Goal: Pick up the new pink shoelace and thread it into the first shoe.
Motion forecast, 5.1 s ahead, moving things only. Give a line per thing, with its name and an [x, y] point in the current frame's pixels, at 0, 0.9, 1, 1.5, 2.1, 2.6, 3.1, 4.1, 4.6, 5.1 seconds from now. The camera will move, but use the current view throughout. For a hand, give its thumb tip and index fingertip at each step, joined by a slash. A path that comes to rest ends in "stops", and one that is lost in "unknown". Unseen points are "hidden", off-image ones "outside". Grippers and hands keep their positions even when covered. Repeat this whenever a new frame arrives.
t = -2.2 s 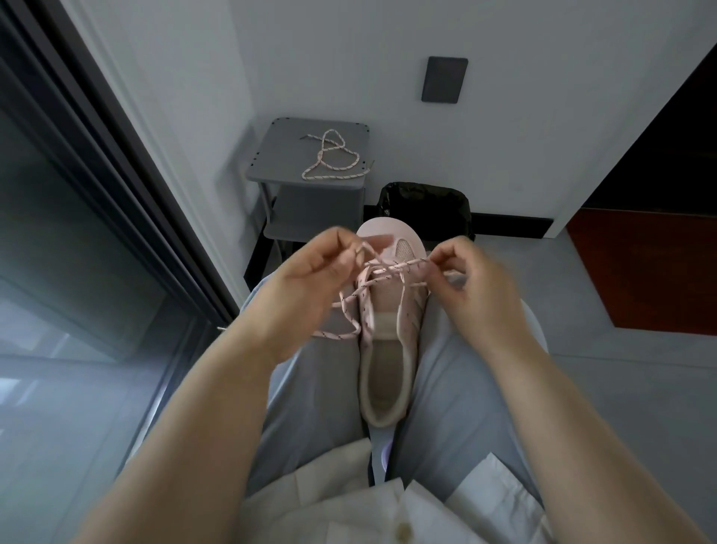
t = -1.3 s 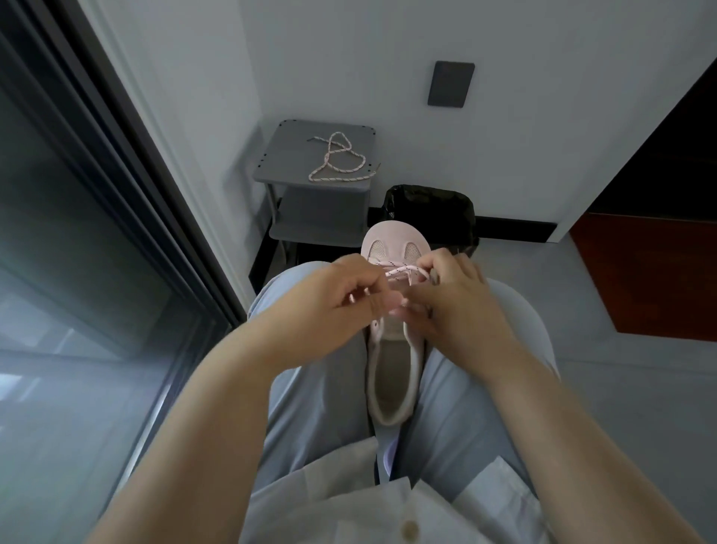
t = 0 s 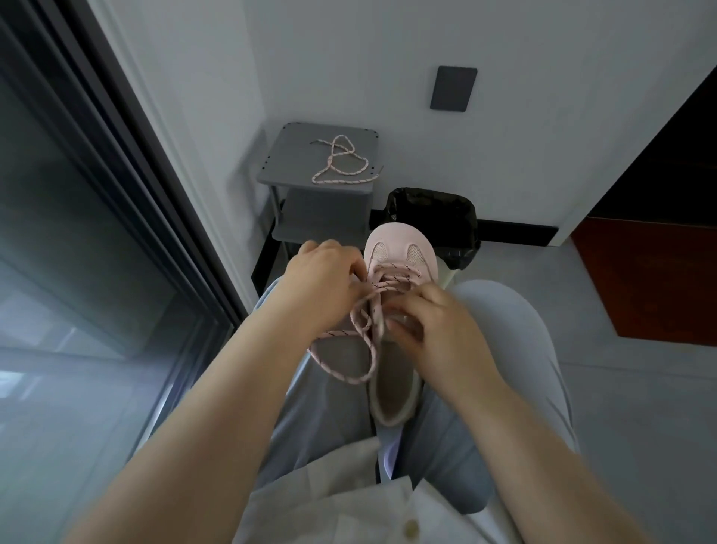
pink patterned shoelace: [372, 308] [361, 308] [352, 313] [382, 284] [376, 290] [373, 286] [375, 287] [367, 286] [376, 288] [383, 278]
left hand: [371, 277]/[366, 271] [352, 203]/[380, 181] [352, 195]/[372, 172] [315, 237]/[313, 219] [369, 271]/[376, 270] [348, 282]/[356, 278] [349, 287]/[355, 285] [348, 278]/[355, 283] [363, 279]/[372, 278] [379, 275]/[355, 216]
right hand: [388, 324]/[379, 310] [348, 252]/[331, 243] [308, 280]/[304, 289] [446, 258]/[429, 270] [379, 271]/[389, 277] [373, 281]/[372, 283] [377, 284]/[376, 284] [377, 289]/[373, 278] [378, 285]/[370, 278] [489, 232]/[486, 238]

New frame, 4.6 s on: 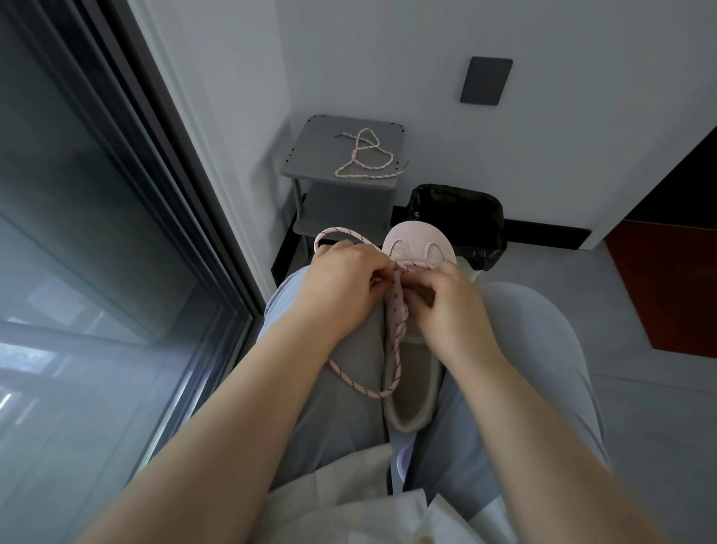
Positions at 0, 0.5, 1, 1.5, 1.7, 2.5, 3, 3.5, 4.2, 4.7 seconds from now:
pink patterned shoelace: [399, 287] [408, 277] [412, 282] [422, 286] [417, 288] [423, 280] [439, 281] [432, 285] [437, 280] [423, 277]
left hand: [386, 277]/[396, 277] [403, 274]/[381, 211] [382, 271]/[388, 249] [434, 326]/[384, 323] [412, 309]/[377, 317] [400, 263]/[410, 247] [422, 296]/[420, 287] [429, 303]/[433, 299] [429, 304]/[431, 305] [356, 246]/[368, 258]
right hand: [401, 284]/[393, 276] [526, 233]/[523, 240] [458, 276]/[467, 279] [523, 242]/[521, 256] [439, 281]/[452, 288] [515, 249]/[506, 220] [475, 293]/[449, 280] [463, 302]/[451, 300] [451, 299]/[466, 294] [477, 274]/[462, 281]

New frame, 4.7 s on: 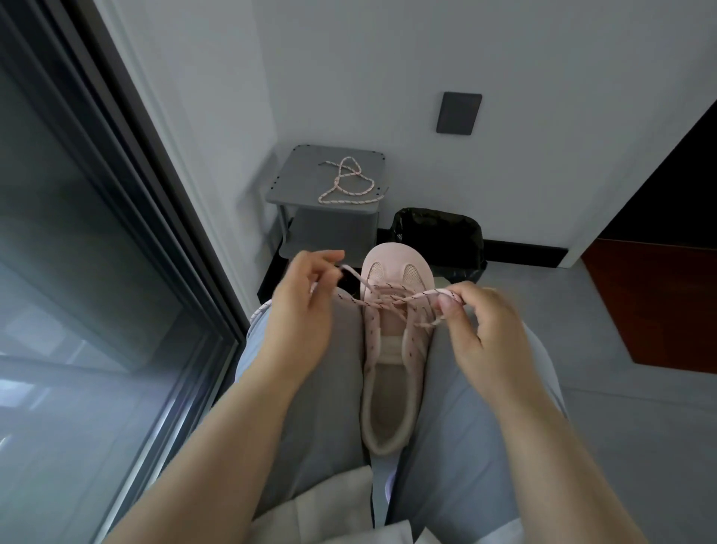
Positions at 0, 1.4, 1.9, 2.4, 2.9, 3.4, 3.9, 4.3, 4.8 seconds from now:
pink patterned shoelace: [394, 298] [383, 306] [372, 323] [366, 310] [374, 306] [382, 303] stops
left hand: [330, 269]/[341, 281] [344, 294]/[353, 272] [386, 270]/[390, 286] [374, 258]/[373, 266] [313, 266]/[321, 259] [364, 301]/[366, 305] [354, 310]/[362, 306] [356, 321]/[363, 315] [369, 292]/[355, 293]
right hand: [444, 294]/[433, 301] [381, 346]/[382, 346] [369, 307]/[343, 301] [334, 336]/[318, 352] [413, 313]/[388, 303] [394, 317]/[392, 312] [379, 320]/[376, 311] [374, 322]/[373, 309] [442, 283]/[440, 292]

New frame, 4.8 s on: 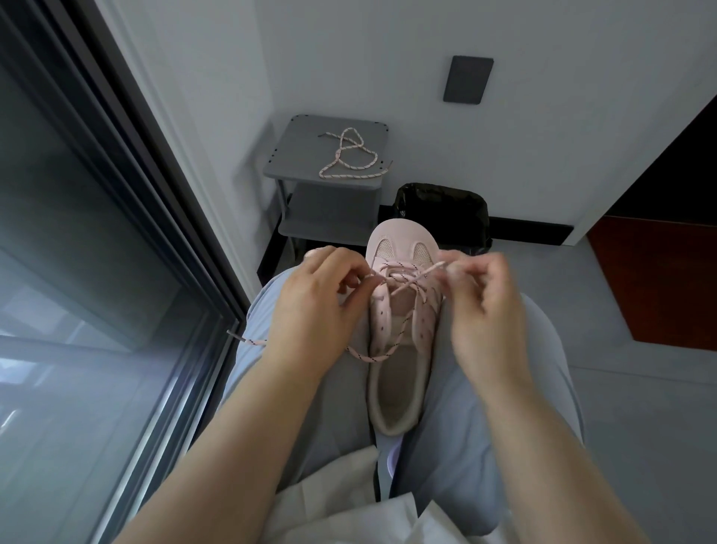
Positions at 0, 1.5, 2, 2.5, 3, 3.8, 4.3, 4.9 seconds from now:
pink patterned shoelace: [395, 283] [399, 290] [411, 281] [410, 281] [408, 283] [406, 289] [391, 296] [392, 297]
left hand: [379, 272]/[364, 273] [309, 261]/[299, 261] [416, 322]/[410, 307] [414, 325]/[422, 308] [401, 316]/[403, 313] [362, 291]/[367, 302] [279, 270]/[295, 258] [350, 311]/[349, 320]
right hand: [456, 263]/[454, 272] [496, 260]/[507, 255] [449, 304]/[437, 303] [441, 325]/[439, 322] [445, 293]/[467, 263] [431, 311]/[461, 331] [396, 341]/[433, 316] [415, 339]/[433, 300]

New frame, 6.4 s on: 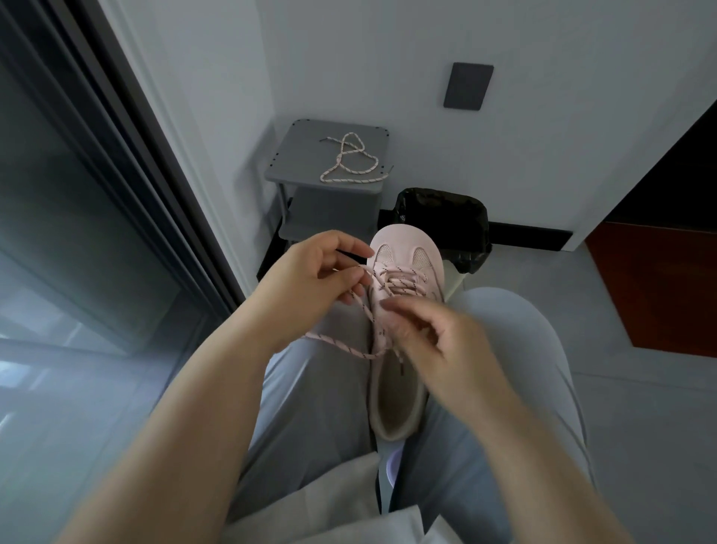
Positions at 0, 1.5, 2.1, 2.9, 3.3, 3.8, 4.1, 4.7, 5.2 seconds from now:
pink patterned shoelace: [383, 292] [393, 290] [394, 291] [409, 297] [414, 302] [408, 305] [405, 306] [410, 300] [407, 305]
left hand: [357, 269]/[375, 255] [363, 309]/[374, 305] [364, 316]/[367, 315] [423, 347]/[393, 254] [409, 329]/[384, 274] [402, 353]/[388, 343] [345, 283]/[347, 281] [415, 341]/[418, 340] [386, 314]/[390, 321]
right hand: [377, 316]/[373, 300] [391, 327]/[389, 316] [387, 326]/[385, 310] [505, 268]/[498, 276] [549, 265]/[548, 270] [440, 331]/[435, 331] [432, 339]/[427, 339] [425, 328]/[420, 328] [427, 319]/[435, 321]

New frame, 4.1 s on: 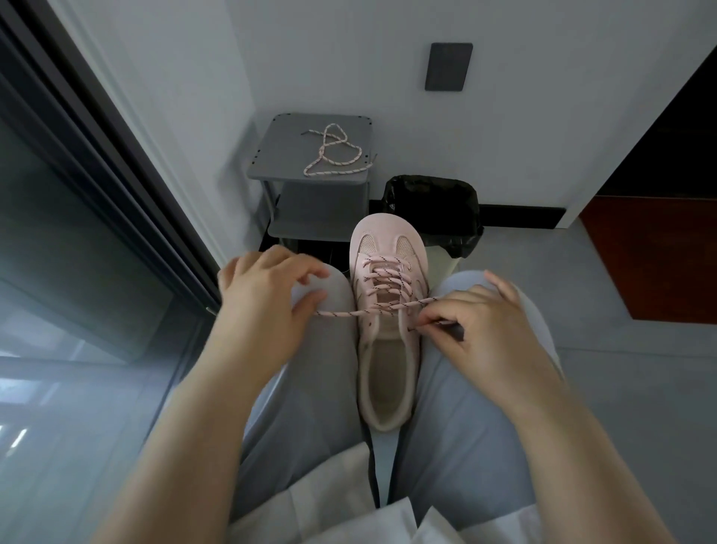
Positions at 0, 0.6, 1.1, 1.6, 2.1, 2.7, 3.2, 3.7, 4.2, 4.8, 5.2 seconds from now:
left hand: [325, 279]/[327, 277] [401, 332]/[404, 330] [369, 307]/[372, 313] [346, 364]/[347, 363] [346, 305]/[360, 309] [385, 268]/[392, 257] [343, 267]/[352, 258] [388, 321]/[385, 307] [355, 315]/[357, 312] [360, 320]/[364, 316] [355, 323]/[360, 319]
right hand: [418, 329]/[413, 329] [409, 318]/[405, 319] [409, 309]/[419, 310] [391, 343]/[386, 332] [382, 335]/[395, 338] [349, 333]/[356, 333] [388, 313]/[382, 293] [373, 322]/[382, 316] [377, 330]/[374, 321] [375, 330]/[372, 318] [374, 331]/[370, 317]

